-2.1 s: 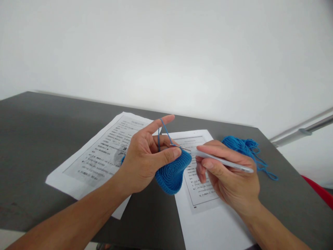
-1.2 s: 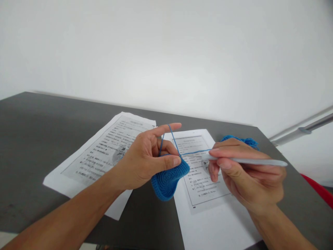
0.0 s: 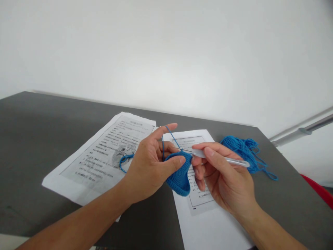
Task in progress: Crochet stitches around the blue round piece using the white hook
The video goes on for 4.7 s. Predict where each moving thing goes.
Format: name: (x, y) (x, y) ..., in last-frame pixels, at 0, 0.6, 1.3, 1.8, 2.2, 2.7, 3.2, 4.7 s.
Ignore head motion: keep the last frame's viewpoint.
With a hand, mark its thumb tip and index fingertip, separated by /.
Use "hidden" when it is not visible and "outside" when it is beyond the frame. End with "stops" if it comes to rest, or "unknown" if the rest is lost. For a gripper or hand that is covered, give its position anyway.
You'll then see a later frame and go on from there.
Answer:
white crochet hook: (214, 157) (216, 158) (229, 160) (226, 160) (230, 163) (231, 164) (229, 172) (187, 158)
blue round crochet piece: (179, 174) (180, 180) (178, 185) (179, 188) (179, 190) (177, 181) (177, 174) (172, 172)
left hand: (193, 161)/(177, 127) (196, 166)/(173, 126) (191, 175)/(176, 131) (195, 175)/(179, 134) (192, 177)/(182, 139) (187, 165)/(179, 131) (181, 161)/(180, 128) (189, 156)/(173, 122)
right hand: (205, 148)/(195, 147) (206, 152)/(198, 150) (215, 155)/(206, 156) (213, 157)/(203, 158) (215, 161)/(206, 162) (208, 159)/(202, 160) (203, 162)/(196, 164) (194, 176)/(187, 159)

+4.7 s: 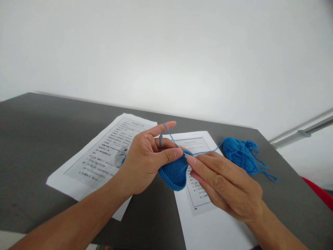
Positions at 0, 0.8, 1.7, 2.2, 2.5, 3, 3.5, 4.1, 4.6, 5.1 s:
white crochet hook: (189, 158) (186, 157) (231, 172) (234, 181) (232, 173) (196, 171) (236, 181) (242, 188) (246, 190) (249, 197)
blue round crochet piece: (174, 172) (168, 161) (165, 172) (166, 175) (165, 174) (167, 168) (167, 179) (168, 183) (167, 180) (172, 184)
left hand: (191, 156)/(175, 123) (179, 148)/(170, 120) (178, 163)/(185, 135) (177, 168)/(190, 143) (181, 164)/(187, 137) (175, 162)/(186, 140) (179, 175)/(196, 148) (183, 180)/(198, 154) (181, 175)/(194, 152) (180, 183)/(202, 164)
right hand: (195, 176)/(189, 158) (204, 180)/(186, 164) (213, 169)/(204, 163) (213, 177)/(202, 171) (212, 167)/(206, 162) (210, 178)/(194, 176) (216, 179)/(208, 169) (221, 185)/(212, 177) (219, 183)/(205, 181) (225, 193)/(214, 187)

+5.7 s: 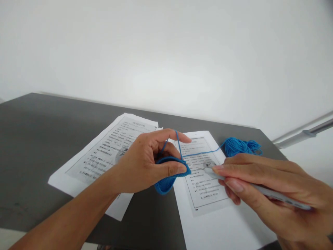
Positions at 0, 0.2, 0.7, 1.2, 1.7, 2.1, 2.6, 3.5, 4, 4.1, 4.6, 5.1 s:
white crochet hook: (247, 186) (240, 191) (193, 178) (202, 184) (234, 168) (211, 157) (210, 160) (217, 181) (224, 174) (226, 174) (234, 182) (233, 179)
blue round crochet piece: (169, 178) (171, 169) (169, 166) (172, 177) (167, 175) (172, 168) (174, 166) (166, 178) (164, 175) (162, 175) (159, 176) (159, 178)
left hand: (190, 168)/(190, 145) (185, 157)/(185, 136) (170, 163)/(188, 153) (176, 176)/(194, 169) (183, 172)/(188, 158) (188, 159)/(182, 134) (186, 149)/(178, 131) (188, 158)/(187, 130) (185, 161)/(186, 140) (185, 161)/(186, 140) (180, 168)/(185, 149) (181, 170)/(186, 152)
right hand: (222, 178)/(214, 168) (219, 178)/(205, 171) (217, 209)/(201, 196) (221, 195)/(201, 186) (219, 167)/(213, 163) (208, 150)/(199, 147) (208, 151)/(195, 149) (201, 182)/(195, 163) (209, 177)/(204, 161) (210, 177)/(205, 161) (211, 182)/(203, 168) (213, 177)/(204, 167)

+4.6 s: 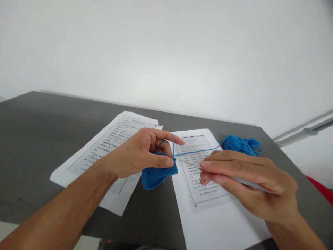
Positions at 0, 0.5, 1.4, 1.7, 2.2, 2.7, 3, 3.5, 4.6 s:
white crochet hook: (232, 178) (231, 175) (224, 165) (209, 155) (207, 107) (179, 101) (183, 110) (184, 110) (148, 69)
blue round crochet piece: (158, 173) (158, 174) (157, 176) (162, 172) (155, 135) (156, 146) (163, 161) (163, 162) (145, 132)
left hand: (179, 165)/(184, 146) (180, 167)/(185, 149) (180, 170)/(185, 157) (182, 162)/(184, 151) (167, 118)/(164, 115) (157, 132)/(154, 141) (167, 145)/(161, 146) (169, 148)/(162, 151) (148, 121)/(135, 119)
right hand: (209, 178)/(201, 164) (211, 173)/(202, 163) (217, 162)/(207, 157) (205, 149)/(197, 151) (180, 97)/(185, 106) (158, 92)/(170, 107) (169, 100)/(174, 118) (168, 111)/(172, 123) (154, 149)/(155, 153)

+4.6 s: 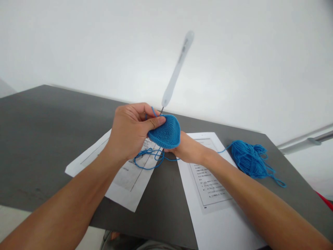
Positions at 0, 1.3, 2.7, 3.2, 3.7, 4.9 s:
white crochet hook: (176, 73) (227, 131) (238, 141) (240, 144) (241, 144) (243, 153)
blue round crochet piece: (166, 132) (193, 168) (194, 169) (194, 170) (193, 169) (192, 164)
left hand: (170, 121)/(157, 119) (196, 153)/(192, 156) (194, 152)/(191, 159) (194, 152)/(191, 161) (193, 150)/(191, 161) (189, 147)/(190, 164)
right hand: (164, 148)/(166, 153) (194, 153)/(206, 153) (198, 159)/(204, 151) (199, 160)/(202, 149) (194, 156)/(202, 148) (198, 151)/(202, 154)

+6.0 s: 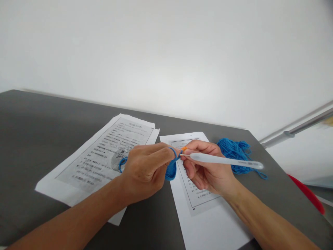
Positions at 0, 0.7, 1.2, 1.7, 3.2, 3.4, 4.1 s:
white crochet hook: (222, 160) (217, 181) (210, 160) (211, 147) (212, 151) (212, 154) (228, 182)
blue round crochet piece: (171, 168) (171, 168) (169, 164) (175, 168) (175, 174) (174, 178) (175, 188)
orange stitch marker: (184, 149) (182, 150) (179, 147) (181, 143) (184, 153) (183, 156) (191, 174)
left hand: (169, 154)/(174, 168) (169, 153)/(172, 168) (168, 148)/(170, 159) (180, 153)/(171, 124) (181, 157)/(184, 142) (179, 157)/(190, 150) (183, 168)/(183, 181)
right hand: (185, 150)/(185, 158) (183, 148)/(185, 159) (180, 162)/(184, 144) (188, 144)/(191, 145) (192, 151)/(193, 151) (185, 167)/(189, 157) (187, 168)/(186, 176)

